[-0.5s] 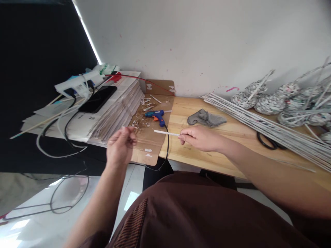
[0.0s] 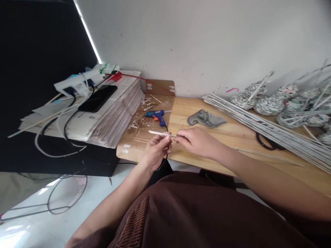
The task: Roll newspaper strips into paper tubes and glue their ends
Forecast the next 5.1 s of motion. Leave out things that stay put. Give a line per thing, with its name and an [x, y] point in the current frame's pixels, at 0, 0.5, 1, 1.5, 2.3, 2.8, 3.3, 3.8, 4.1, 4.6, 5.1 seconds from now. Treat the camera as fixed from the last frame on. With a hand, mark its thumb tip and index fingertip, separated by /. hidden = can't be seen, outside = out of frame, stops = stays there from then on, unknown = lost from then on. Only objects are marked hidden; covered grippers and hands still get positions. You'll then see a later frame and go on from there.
rolled newspaper tube: [173, 136] [175, 139] [177, 139] [178, 139] [183, 139] [184, 141] [184, 140] [171, 138] [173, 136] [199, 127] hidden
left hand: [171, 137]/[170, 135] [172, 136]/[171, 134] [172, 136]/[170, 137] [172, 136]/[171, 135] [178, 137]/[175, 137] [181, 137]/[176, 138] [180, 138]/[177, 138] [182, 140]/[179, 139] [186, 141]/[182, 139] [188, 140]/[186, 135] [169, 136]/[164, 124]
right hand: [176, 139]/[180, 144] [176, 140]/[181, 148] [179, 143]/[183, 143] [182, 141]/[187, 147] [188, 137]/[191, 147] [191, 140]/[192, 148] [194, 142]/[195, 149] [196, 144]/[198, 153] [200, 144]/[200, 152] [228, 136]/[225, 139] [277, 130]/[279, 126]

